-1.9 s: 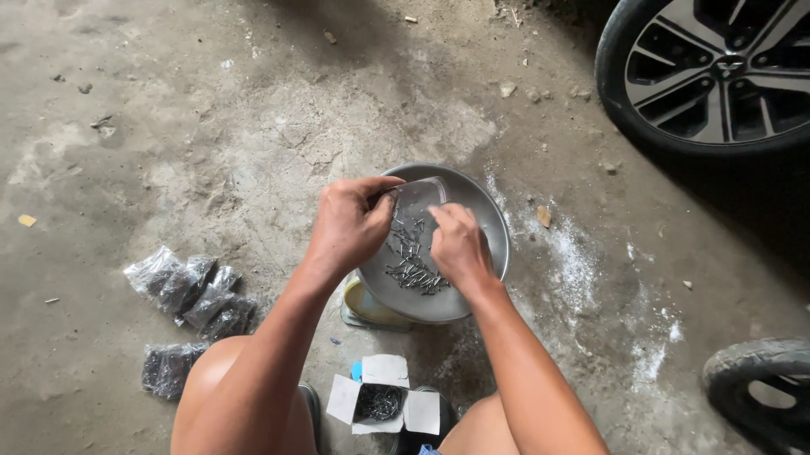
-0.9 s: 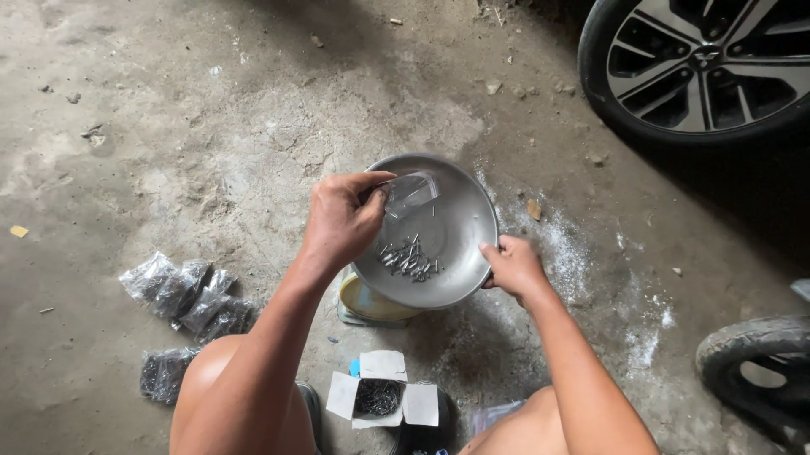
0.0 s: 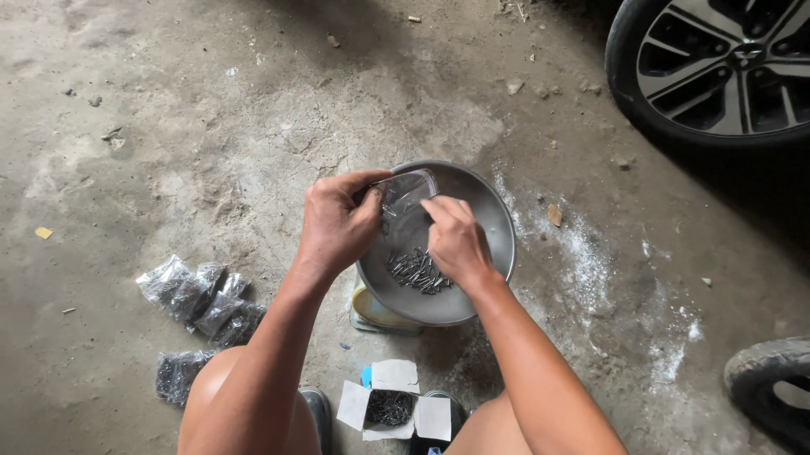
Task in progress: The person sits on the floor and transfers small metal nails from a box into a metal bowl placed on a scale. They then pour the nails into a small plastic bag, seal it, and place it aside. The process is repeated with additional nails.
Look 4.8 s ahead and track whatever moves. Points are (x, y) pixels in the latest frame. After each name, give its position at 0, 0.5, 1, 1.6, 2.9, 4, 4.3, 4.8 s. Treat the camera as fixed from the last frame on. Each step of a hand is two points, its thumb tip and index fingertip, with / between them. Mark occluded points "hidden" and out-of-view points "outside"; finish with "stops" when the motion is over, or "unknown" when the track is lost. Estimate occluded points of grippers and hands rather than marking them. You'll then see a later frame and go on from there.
small clear plastic bag: (402, 200) (413, 201) (431, 232) (439, 240) (413, 231) (430, 234) (431, 233) (437, 240)
pile of small metal nails: (416, 270) (407, 281) (414, 281) (432, 291) (409, 275) (422, 285) (422, 291) (418, 285)
left hand: (376, 191)/(393, 177) (386, 194)/(403, 181) (409, 223)/(420, 209) (421, 231)/(432, 218) (394, 224)/(410, 206) (410, 231)/(422, 216) (409, 232)/(421, 215) (419, 237)/(431, 220)
right hand: (440, 224)/(421, 209) (413, 282)/(406, 268) (422, 288)/(415, 278) (461, 262)/(459, 248) (427, 256)/(415, 247) (426, 294)/(423, 284) (435, 290)/(433, 276) (448, 237)/(451, 223)

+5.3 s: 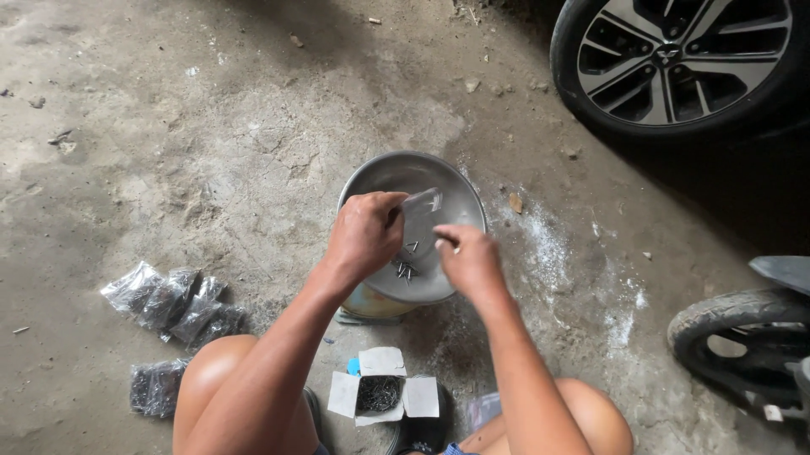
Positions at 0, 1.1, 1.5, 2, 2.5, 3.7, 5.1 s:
small clear plastic bag: (416, 211) (412, 199) (417, 209) (422, 210) (414, 214) (413, 195) (419, 206)
left hand: (394, 212)/(408, 199) (390, 203)/(404, 189) (395, 213)/(408, 198) (398, 212)/(412, 194) (397, 211)/(411, 194) (390, 197)/(404, 180) (398, 206)/(412, 190)
right hand: (441, 244)/(433, 232) (402, 276)/(397, 264) (407, 276)/(402, 269) (441, 233)/(444, 220) (434, 204)/(427, 189) (400, 265)/(399, 251) (422, 279)/(416, 267)

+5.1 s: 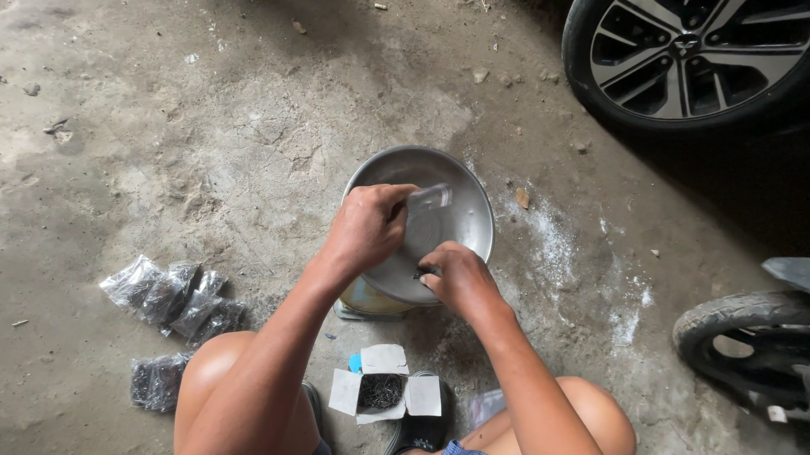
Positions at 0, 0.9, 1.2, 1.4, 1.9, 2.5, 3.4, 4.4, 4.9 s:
small clear plastic bag: (425, 205) (425, 208) (422, 215) (427, 211) (426, 208) (421, 203) (419, 216) (445, 346) (441, 333)
pile of small metal nails: (421, 273) hidden hidden hidden hidden hidden (419, 228) (447, 361) (443, 359)
left hand: (403, 205)/(418, 188) (407, 210)/(418, 208) (407, 212)/(422, 200) (406, 210)/(420, 194) (402, 210)/(418, 193) (399, 208)/(414, 193) (401, 202)/(404, 183) (461, 369)/(449, 364) (432, 346)/(426, 333)
right hand: (427, 278)/(420, 266) (435, 255)/(441, 250) (445, 207)/(441, 196) (456, 237)/(450, 226) (421, 272)/(421, 273) (440, 233)/(443, 231) (442, 218)/(438, 221) (457, 344)/(450, 347) (453, 340)/(437, 335)

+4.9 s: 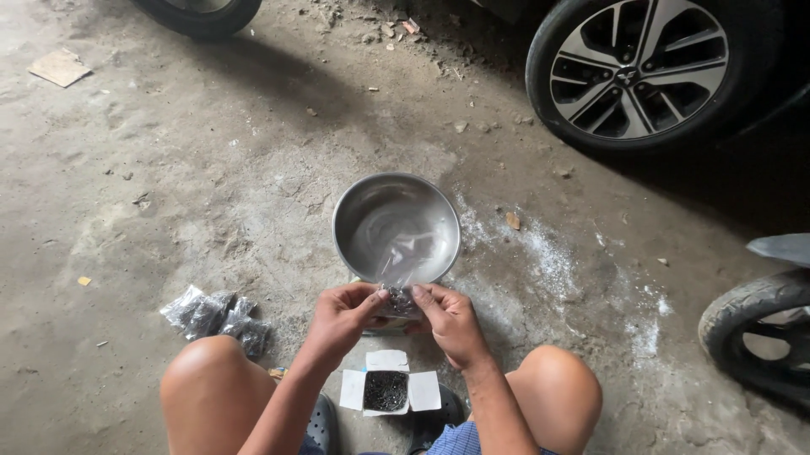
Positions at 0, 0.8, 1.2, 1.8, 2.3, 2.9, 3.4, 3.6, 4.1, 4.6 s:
small clear plastic bag: (400, 286) (398, 299) (399, 292) (393, 287) (382, 300) (388, 213) (405, 231) (401, 205) (400, 191) (382, 211)
pile of small metal nails: (400, 301) (396, 308) (398, 302) (398, 308) (379, 320) (383, 242) (394, 278) (385, 246) (395, 220) (379, 234)
left hand: (392, 293)/(392, 291) (383, 307)/(393, 297) (382, 301)/(394, 297) (394, 321)/(394, 297) (380, 325)/(376, 306) (383, 267)/(373, 247) (394, 281)/(391, 286) (385, 239)/(386, 257) (398, 212)/(398, 217) (392, 211)/(380, 222)
right hand: (409, 288)/(398, 287) (418, 310)/(413, 306) (420, 302)/(417, 302) (399, 293)/(399, 293) (389, 300)/(385, 294) (392, 201)/(376, 212) (414, 230)/(396, 224) (456, 252)/(445, 235) (503, 367)/(498, 340) (513, 397)/(508, 370)

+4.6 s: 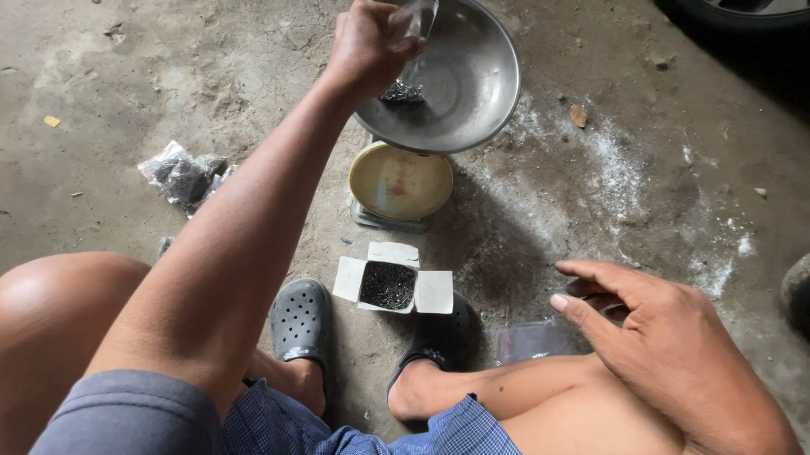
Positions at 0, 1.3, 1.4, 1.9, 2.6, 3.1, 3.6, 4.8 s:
small clear plastic bag: (409, 57) (404, 62) (406, 51) (406, 51) (406, 51) (418, 53) (420, 54) (413, 80)
left hand: (422, 40)/(401, 51) (404, 24)/(390, 24) (367, 13)/(364, 14) (343, 38)/(347, 34) (377, 49)/(375, 60) outside outside/(418, 2) (426, 27)/(433, 31)
right hand: (563, 307)/(559, 271) (526, 290)/(518, 254) (467, 298)/(462, 278) (411, 292)/(402, 293) (402, 294)/(398, 297) unknown

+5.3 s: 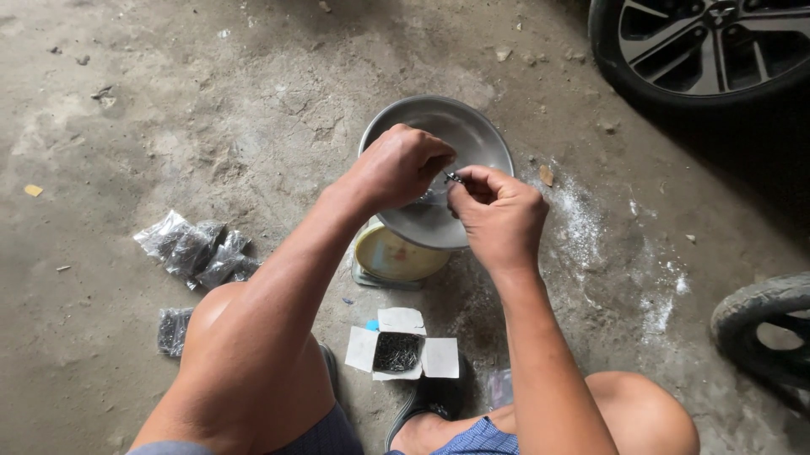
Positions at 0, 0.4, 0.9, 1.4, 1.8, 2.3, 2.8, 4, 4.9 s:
small clear plastic bag: (434, 190) (424, 191) (418, 173) (411, 172) (405, 168) (410, 180) (410, 180) (412, 165) (416, 159)
pile of small metal nails: (429, 197) (419, 197) (416, 197) (410, 194) (408, 191) (414, 203) (414, 203) (412, 192) (410, 182)
left hand: (446, 162)/(447, 169) (445, 158)/(440, 167) (436, 140)/(442, 129) (416, 139)/(393, 145) (390, 129)/(378, 126) (367, 190)/(365, 170) (262, 292)/(260, 265) (404, 136)/(400, 142) (410, 137)/(417, 141)
right hand: (453, 183)/(459, 176) (459, 181)/(457, 160) (433, 348)/(430, 338) (417, 373)/(417, 356) (410, 374)/(410, 358) (401, 344)/(399, 334) (388, 360)/(390, 334) (401, 348)/(391, 353) (404, 357)/(391, 360)

